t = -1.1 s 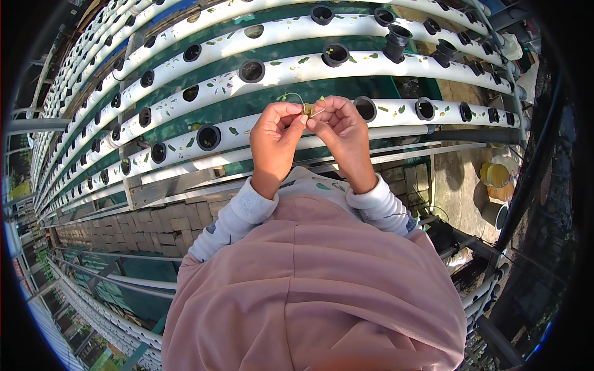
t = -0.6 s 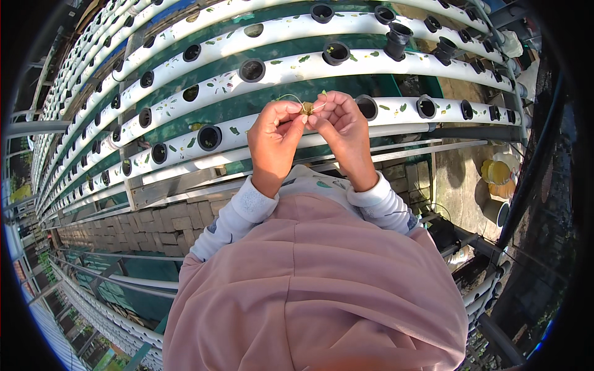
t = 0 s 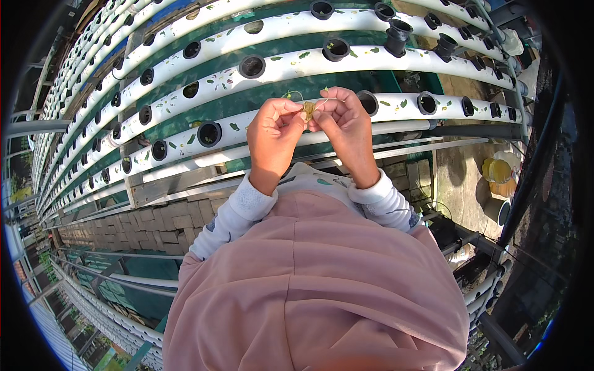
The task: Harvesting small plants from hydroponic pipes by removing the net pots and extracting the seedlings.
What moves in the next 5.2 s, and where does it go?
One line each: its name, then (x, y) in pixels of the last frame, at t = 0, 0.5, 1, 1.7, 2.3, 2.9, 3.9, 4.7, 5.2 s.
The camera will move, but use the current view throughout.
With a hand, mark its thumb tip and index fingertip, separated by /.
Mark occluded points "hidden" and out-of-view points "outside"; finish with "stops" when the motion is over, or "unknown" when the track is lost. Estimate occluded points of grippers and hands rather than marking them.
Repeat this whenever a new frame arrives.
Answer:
seedling in yellow-brown rockwool cube: (308, 109) (309, 108) (308, 109) (303, 108) (296, 111) (248, 112) (279, 113) (295, 114) (306, 119)
left hand: (302, 115)/(297, 106) (302, 115)/(300, 106) (303, 117)/(295, 108) (300, 116)/(291, 106) (289, 117)/(284, 109) (243, 119)/(238, 113) (273, 118)/(268, 111) (289, 121)/(283, 107) (300, 123)/(297, 111)
right hand: (317, 113)/(321, 94) (315, 116)/(320, 94) (318, 114)/(322, 92) (321, 108)/(326, 93) (323, 108)/(329, 92) (318, 115)/(314, 91) (341, 120)/(338, 99) (308, 120)/(300, 111) (310, 109)/(307, 106)

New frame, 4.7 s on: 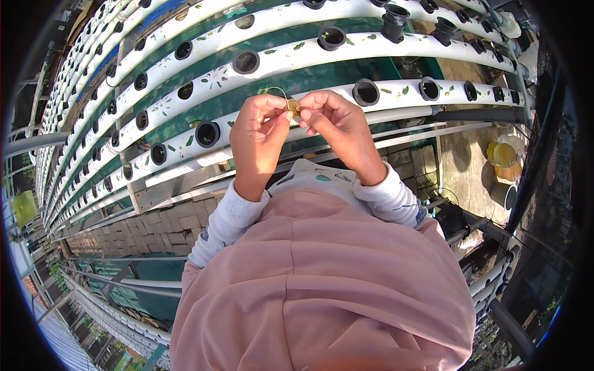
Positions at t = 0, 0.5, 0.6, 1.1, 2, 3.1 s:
seedling in yellow-brown rockwool cube: (293, 108) (305, 111) (306, 112) (303, 100) (312, 99) (270, 110)
left hand: (288, 115)/(280, 101) (299, 116)/(295, 104) (300, 116)/(297, 104) (291, 102)/(287, 93) (311, 105)/(304, 92) (268, 114)/(261, 103)
right hand: (307, 113)/(298, 104) (309, 101)/(305, 99) (309, 101)/(306, 97) (316, 102)/(313, 96) (313, 96)/(310, 91) (397, 27)/(401, 20)

